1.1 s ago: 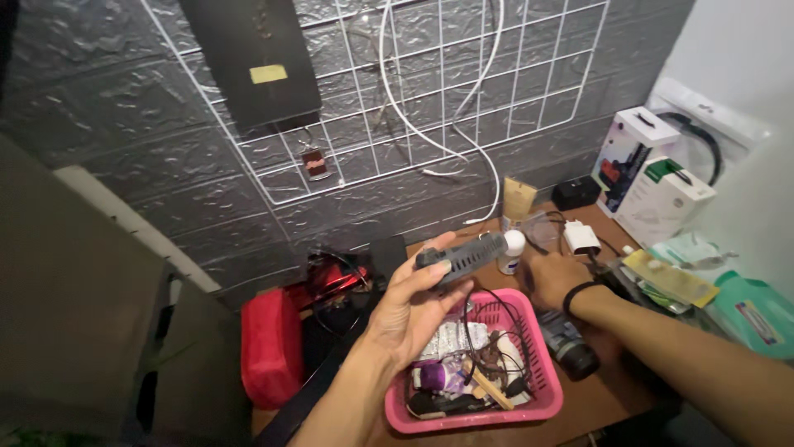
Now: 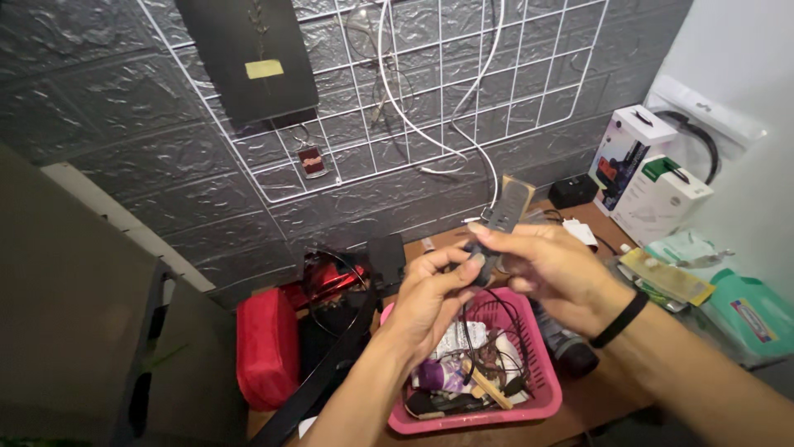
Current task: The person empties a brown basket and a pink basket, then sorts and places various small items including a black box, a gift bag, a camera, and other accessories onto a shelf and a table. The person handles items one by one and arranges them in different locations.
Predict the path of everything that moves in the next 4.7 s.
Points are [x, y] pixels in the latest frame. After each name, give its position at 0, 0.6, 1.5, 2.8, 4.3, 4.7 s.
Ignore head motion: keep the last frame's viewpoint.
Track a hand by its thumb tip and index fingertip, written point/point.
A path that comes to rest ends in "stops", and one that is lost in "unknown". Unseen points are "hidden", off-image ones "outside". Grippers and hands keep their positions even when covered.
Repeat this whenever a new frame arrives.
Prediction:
dark gray wristwatch with perforated rubber strap: [491, 238] [489, 222] [497, 207] [498, 207] [511, 269] [505, 265]
left hand: [476, 262]/[475, 264] [478, 248]/[482, 248] [490, 238]/[495, 226] [507, 241]/[505, 227] [479, 245]/[484, 216] [472, 236]/[474, 215]
right hand: [487, 232]/[497, 246] [490, 229]/[506, 178] [508, 219]/[505, 193] [558, 183]/[556, 197] [517, 237]/[499, 222] [505, 244]/[491, 224]

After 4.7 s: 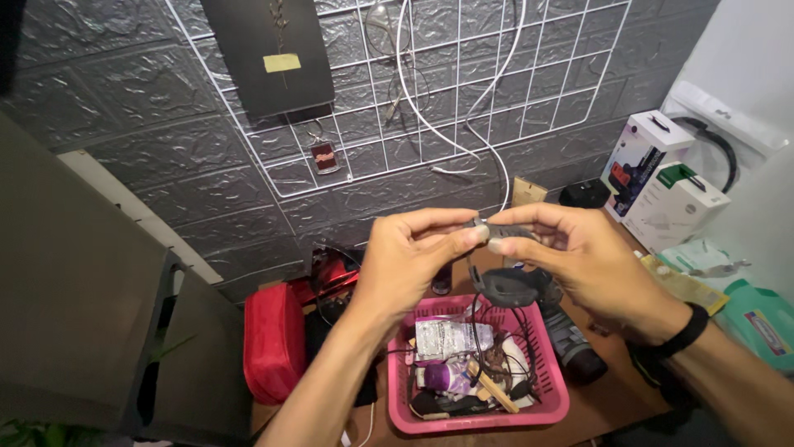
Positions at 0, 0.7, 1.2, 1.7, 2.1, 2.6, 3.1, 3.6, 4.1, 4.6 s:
dark gray wristwatch with perforated rubber strap: [506, 266] [501, 271] [478, 308] [466, 304] [470, 292] [466, 238] [499, 203] [500, 213] [512, 211] [487, 228]
left hand: [475, 236]/[476, 215] [472, 233]/[477, 215] [455, 257]/[462, 253] [459, 245]/[456, 231] [455, 224]/[454, 209] [382, 167]/[382, 157] [450, 200]/[450, 166] [460, 203]/[463, 190] [479, 220]/[462, 213] [473, 235]/[469, 179]
right hand: [507, 244]/[493, 225] [497, 236]/[479, 220] [476, 269]/[458, 261] [483, 250]/[458, 237] [476, 234]/[455, 213] [505, 208]/[484, 187] [543, 181]/[507, 175] [541, 189]/[506, 182] [548, 180]/[518, 176] [520, 208]/[498, 206]

